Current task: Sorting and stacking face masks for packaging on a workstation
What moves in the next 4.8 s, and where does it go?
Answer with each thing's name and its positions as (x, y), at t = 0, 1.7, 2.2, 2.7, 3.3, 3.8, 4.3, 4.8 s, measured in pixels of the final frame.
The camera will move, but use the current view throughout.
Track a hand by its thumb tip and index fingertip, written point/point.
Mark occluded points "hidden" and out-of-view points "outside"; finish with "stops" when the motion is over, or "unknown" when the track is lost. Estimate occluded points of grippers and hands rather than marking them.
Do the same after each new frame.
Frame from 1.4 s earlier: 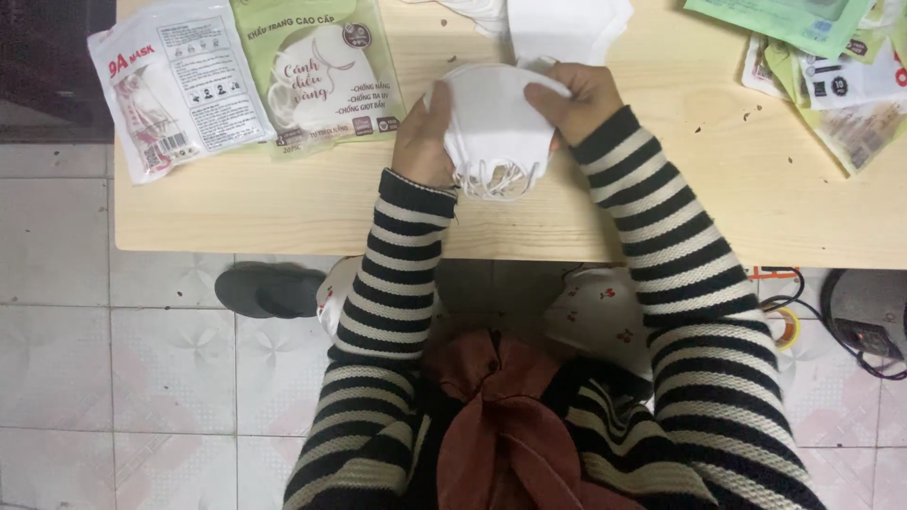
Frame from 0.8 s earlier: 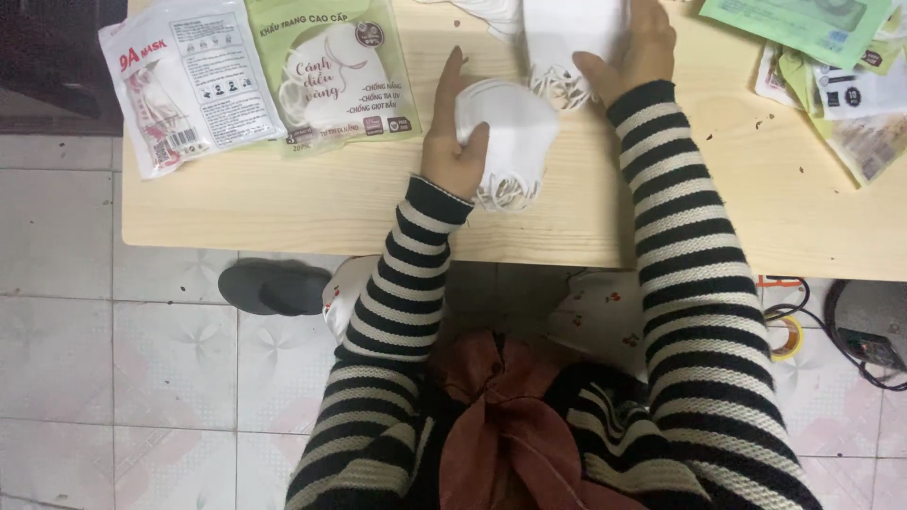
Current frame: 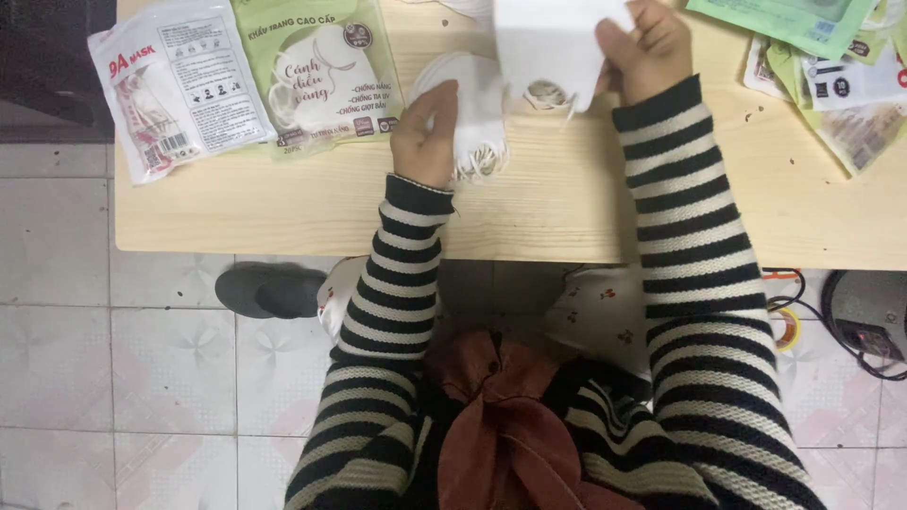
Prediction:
stack of white face masks: (465, 113) (495, 132) (496, 132) (494, 127) (494, 126) (492, 125) (487, 125) (484, 124)
white face mask: hidden (574, 44) (506, 107) hidden hidden hidden hidden hidden
white face mask: hidden hidden hidden (552, 30) (553, 35) (556, 38) (557, 40) (577, 40)
left hand: (453, 97)/(452, 82) (452, 101)/(469, 108) (451, 95)/(467, 84) (451, 99)/(463, 83) (445, 96)/(458, 82) (440, 94)/(452, 80) (436, 94)/(446, 77) (429, 92)/(440, 76)
right hand: (596, 23)/(604, 38) outside/(639, 4) (550, 68)/(562, 75) (585, 26)/(588, 29) (587, 37)/(617, 1) (582, 36)/outside (588, 44)/(604, 31) outside

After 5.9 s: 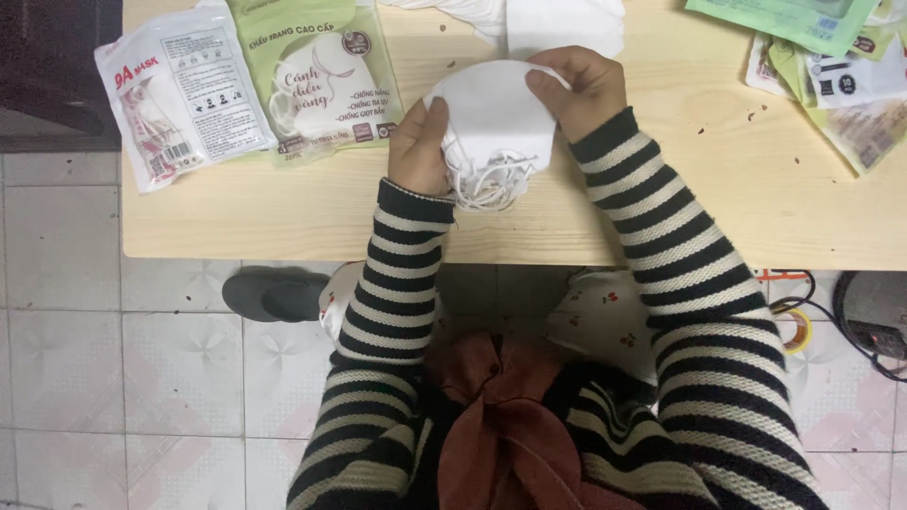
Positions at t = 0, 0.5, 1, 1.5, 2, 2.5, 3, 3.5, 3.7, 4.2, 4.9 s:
stack of white face masks: (489, 135) (478, 149) (493, 132) (501, 140) (494, 139) (487, 139) (494, 138) (509, 151) (509, 153) (498, 156) (495, 161)
white face mask: (496, 113) (520, 88) hidden hidden hidden hidden hidden hidden hidden hidden hidden
white face mask: hidden hidden (556, 28) (553, 42) (573, 43) (498, 112) hidden hidden hidden hidden hidden
white face mask: hidden hidden hidden hidden hidden hidden (566, 31) (559, 52) (557, 57) (582, 63) (543, 70)
left hand: (440, 100)/(458, 86) (433, 97)/(451, 82) (454, 108)/(458, 89) (466, 116)/(472, 95) (455, 111)/(463, 89) (442, 102)/(452, 88) (461, 114)/(459, 84) (471, 135)/(478, 95) (473, 137)/(493, 131) (474, 124)/(487, 118) (459, 111)/(480, 114)
right hand: (529, 73)/(530, 67) (565, 46)/(566, 49) (550, 58)/(548, 63) (572, 53)/outside outside (539, 72)/(546, 77) (540, 68)/(544, 79) (570, 71)/(607, 22) (599, 45)/(605, 36) (614, 15)/(641, 21) (591, 36)/(598, 45)

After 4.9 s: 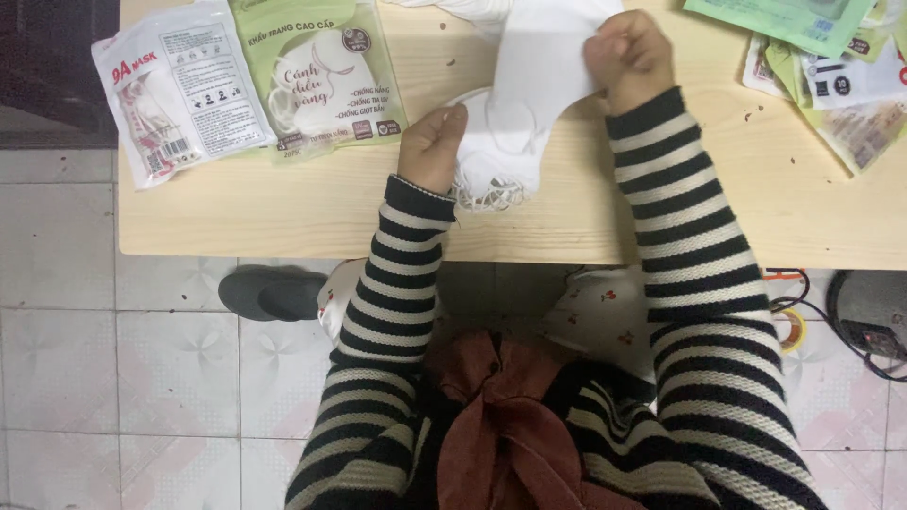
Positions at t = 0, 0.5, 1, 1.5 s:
stack of white face masks: (496, 159) (498, 153) (517, 152) (503, 149)
white face mask: (544, 68) (521, 131) hidden hidden
white face mask: hidden (566, 29) (556, 40) (553, 43)
left hand: (461, 108)/(481, 111) (457, 99)/(483, 98) (480, 120)/(479, 108) (464, 117)/(470, 99)
right hand: (592, 34)/(600, 44) (544, 91)/(557, 90) (576, 46)/(596, 31) (607, 20)/(604, 27)

